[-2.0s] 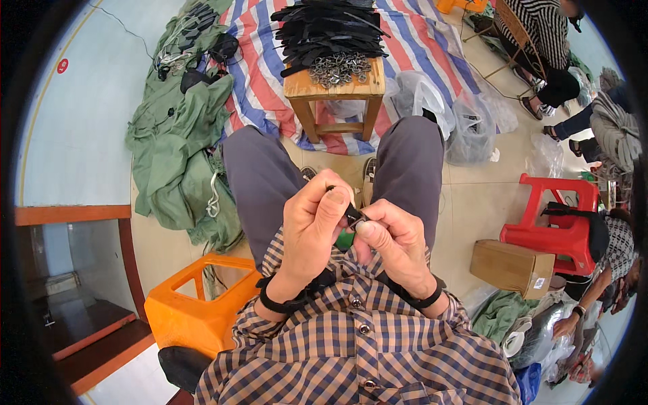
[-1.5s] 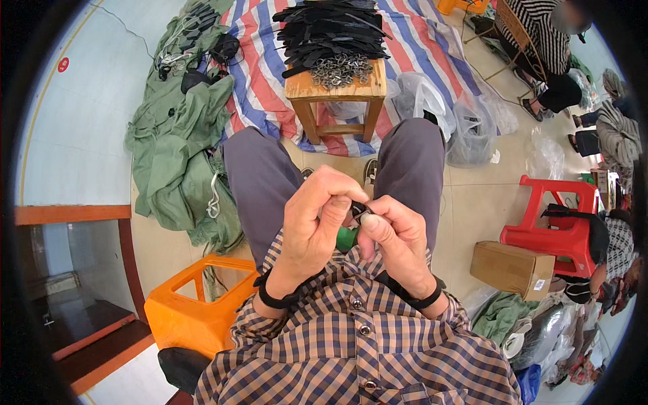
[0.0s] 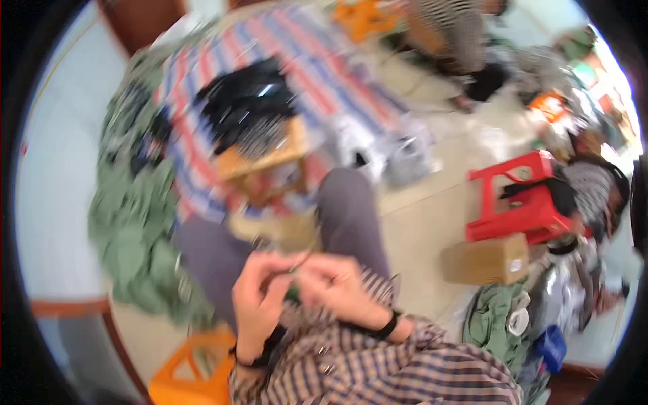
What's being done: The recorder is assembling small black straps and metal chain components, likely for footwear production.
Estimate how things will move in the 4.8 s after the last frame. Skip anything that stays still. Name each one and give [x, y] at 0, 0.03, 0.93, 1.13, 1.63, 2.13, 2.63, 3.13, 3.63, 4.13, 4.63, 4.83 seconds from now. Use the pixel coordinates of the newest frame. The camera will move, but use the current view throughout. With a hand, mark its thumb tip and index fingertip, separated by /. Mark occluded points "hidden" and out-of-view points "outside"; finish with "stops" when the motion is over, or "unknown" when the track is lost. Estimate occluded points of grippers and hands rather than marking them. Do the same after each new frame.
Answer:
black strap with metal buckle: [293, 270] [293, 269] [269, 267] [266, 264] [265, 267] [264, 269] [264, 269] [267, 262] [268, 259] [264, 256] [272, 255] [277, 255]
left hand: [288, 275]/[288, 264] [281, 275]/[283, 265] [277, 271]/[273, 255] [272, 267]/[263, 250] unknown
right hand: [304, 272]/[295, 277] [299, 273]/[290, 276] [283, 269]/[283, 279] [282, 270]/[284, 280] unknown

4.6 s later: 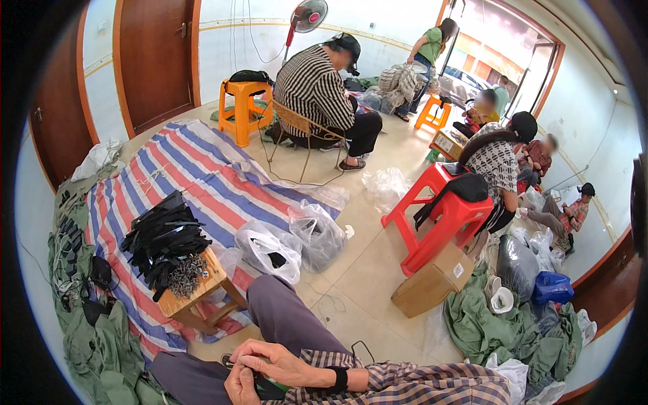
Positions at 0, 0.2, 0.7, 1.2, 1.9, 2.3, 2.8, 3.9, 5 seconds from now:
black strap with metal buckle: [232, 366] [235, 364] [245, 361] [255, 357] [249, 358] [246, 366] [246, 368] [245, 364] [246, 361]
left hand: [248, 368]/[252, 360] [249, 366]/[250, 356] [241, 368]/[245, 358] [257, 363]/[262, 361] [252, 366]/[240, 360] [253, 365]/[241, 364] stops
right hand: [244, 360]/[238, 360] [247, 353]/[239, 355] [246, 365]/[243, 362] [251, 351]/[251, 351] [249, 348]/[247, 345] [248, 359]/[246, 355] [247, 358]/[245, 356] [245, 353]/[244, 353] [250, 351]/[246, 350]

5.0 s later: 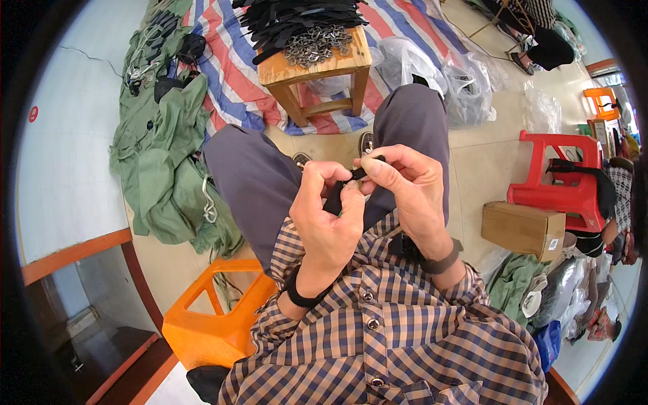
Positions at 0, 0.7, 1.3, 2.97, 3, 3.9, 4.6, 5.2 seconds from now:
black strap with metal buckle: [354, 175] [357, 175] [368, 175] [357, 175] [356, 175] [341, 174] [347, 172] [348, 174]
left hand: [351, 185]/[342, 179] [351, 184]/[345, 184] [361, 193]/[361, 187] [348, 193]/[347, 187] [348, 193]/[346, 187] [335, 183]/[329, 179] [340, 192]/[341, 175] [338, 192]/[344, 172]
right hand: [371, 164]/[364, 159] [375, 162]/[369, 159] [378, 157]/[372, 156] [363, 179]/[360, 176] [362, 178]/[360, 176] [353, 164]/[347, 168] [362, 162]/[357, 165] [363, 169]/[360, 163]

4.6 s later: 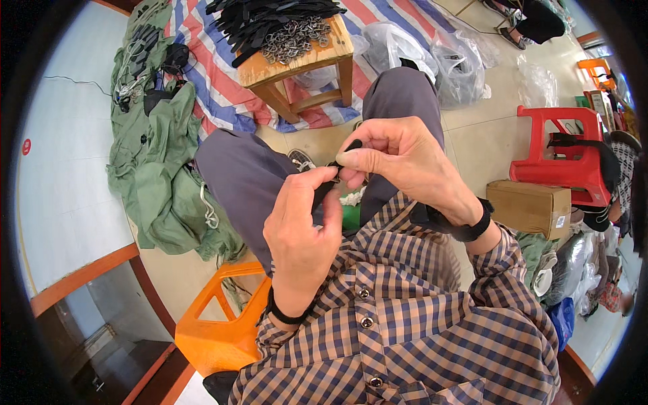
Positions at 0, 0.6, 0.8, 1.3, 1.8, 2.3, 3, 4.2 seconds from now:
black strap with metal buckle: [334, 169] [335, 170] [338, 171] [335, 174] [354, 170] [355, 172] [355, 174] [347, 177]
left hand: [330, 190]/[327, 173] [328, 190]/[330, 169] [332, 190]/[329, 173] [331, 185]/[327, 168] [344, 185]/[342, 177] [353, 190]/[344, 185] [354, 190]/[345, 185] [342, 184]/[337, 181]
right hand: [348, 157]/[345, 160] [351, 164]/[348, 158] [351, 163]/[347, 156] [350, 163]/[351, 149] [362, 167]/[365, 159] [369, 161]/[369, 157] [362, 160]/[360, 162] [351, 160]/[350, 162]

